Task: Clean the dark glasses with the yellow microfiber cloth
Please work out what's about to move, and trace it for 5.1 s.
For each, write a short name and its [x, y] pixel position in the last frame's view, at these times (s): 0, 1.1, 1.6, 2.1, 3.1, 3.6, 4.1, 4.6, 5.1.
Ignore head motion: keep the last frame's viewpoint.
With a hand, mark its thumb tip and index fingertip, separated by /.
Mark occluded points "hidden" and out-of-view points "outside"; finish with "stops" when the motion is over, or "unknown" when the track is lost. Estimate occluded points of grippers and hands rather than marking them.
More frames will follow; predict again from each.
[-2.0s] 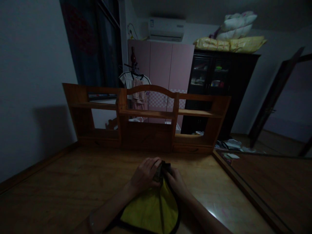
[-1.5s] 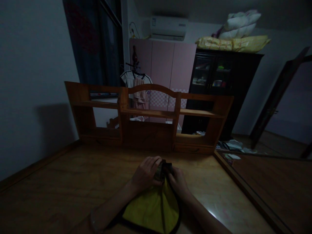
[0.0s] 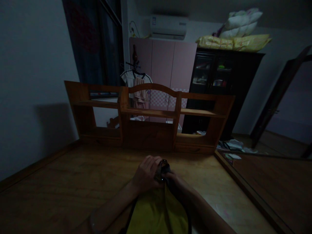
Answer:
left hand: [165, 181]/[163, 160] [166, 185]/[165, 161] [166, 186]/[165, 162] [166, 184]/[166, 162] [166, 187]/[165, 163] stops
right hand: [164, 176]/[160, 174] [162, 174]/[161, 169] [166, 171]/[161, 174] [165, 175]/[162, 172] [165, 174]/[165, 178] [165, 176]/[162, 171] [165, 175]/[162, 167] [166, 174]/[164, 173] [166, 174]/[163, 172]

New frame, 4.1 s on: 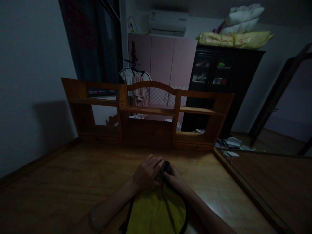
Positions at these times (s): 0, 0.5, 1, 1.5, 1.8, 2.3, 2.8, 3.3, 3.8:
right hand: [164, 172]/[161, 164] [165, 171]/[163, 170] [165, 171]/[162, 169] [166, 173]/[161, 168] [166, 172]/[163, 172] [167, 168]/[162, 169] [167, 171]/[164, 165] [166, 171]/[163, 165] [167, 169]/[164, 170]

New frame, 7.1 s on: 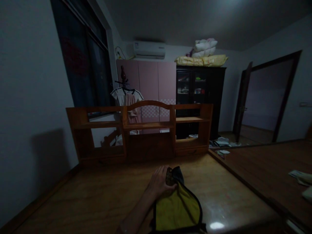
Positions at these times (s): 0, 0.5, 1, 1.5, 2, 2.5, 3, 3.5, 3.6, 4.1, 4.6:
yellow microfiber cloth: [176, 205] [176, 205] [170, 206] [182, 200] [182, 202] [179, 206] [175, 193] [177, 201] stops
left hand: [176, 186]/[172, 169] [176, 185]/[171, 169] [176, 186]/[173, 168] [178, 185]/[175, 168] [178, 186]/[175, 168] [177, 177]/[174, 167] [176, 186]/[172, 168] stops

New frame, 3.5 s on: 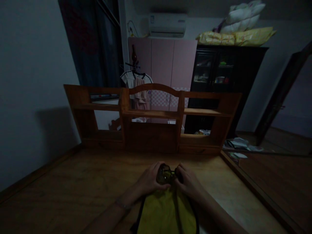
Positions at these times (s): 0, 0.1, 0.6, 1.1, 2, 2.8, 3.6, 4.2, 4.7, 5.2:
dark glasses: [169, 174] [168, 174] [165, 175] [166, 179] [166, 173] [170, 179] [170, 180] [171, 182] [169, 177] [169, 176]
yellow microfiber cloth: [168, 209] [168, 209] [168, 210] [169, 212] hidden [165, 206] [166, 208] [166, 209] [167, 210] [164, 204]
left hand: [169, 188]/[166, 164] [169, 188]/[166, 164] [168, 190]/[168, 165] [169, 188]/[170, 165] [172, 183]/[166, 163] [171, 190]/[173, 168] [169, 189]/[174, 169] [169, 191]/[175, 170] [171, 185]/[169, 165] [173, 185]/[170, 165]
right hand: [178, 178]/[176, 177] [179, 173]/[177, 172] [174, 171]/[172, 177] [172, 176]/[169, 167] unknown

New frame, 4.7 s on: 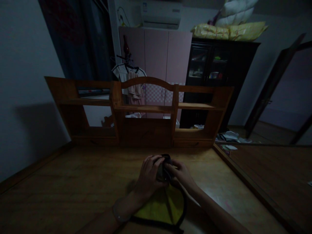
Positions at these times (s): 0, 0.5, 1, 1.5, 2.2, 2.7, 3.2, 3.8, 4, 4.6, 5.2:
dark glasses: [163, 170] [163, 169] [166, 174] [166, 176] [165, 173] [165, 176] [166, 177] [166, 174] stops
left hand: [165, 178]/[164, 159] [167, 177]/[164, 158] [165, 182]/[170, 163] [170, 185]/[169, 163] [165, 181]/[167, 160] [165, 184]/[169, 163] stops
right hand: [166, 164]/[164, 164] [168, 170]/[164, 161] [168, 175]/[167, 161] [169, 171]/[165, 161] [167, 170]/[163, 166] [167, 174]/[162, 164] [168, 170]/[164, 161] [170, 167]/[171, 170] stops

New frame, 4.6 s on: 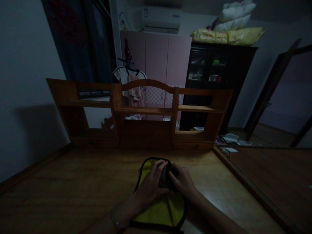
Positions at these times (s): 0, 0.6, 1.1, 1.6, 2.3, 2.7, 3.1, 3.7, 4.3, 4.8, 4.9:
right hand: [170, 171]/[169, 173] [169, 172]/[169, 173] [169, 172]/[169, 173] [169, 172]/[168, 172] [170, 172]/[168, 172] [169, 173]/[168, 172] [169, 172]/[166, 168] stops

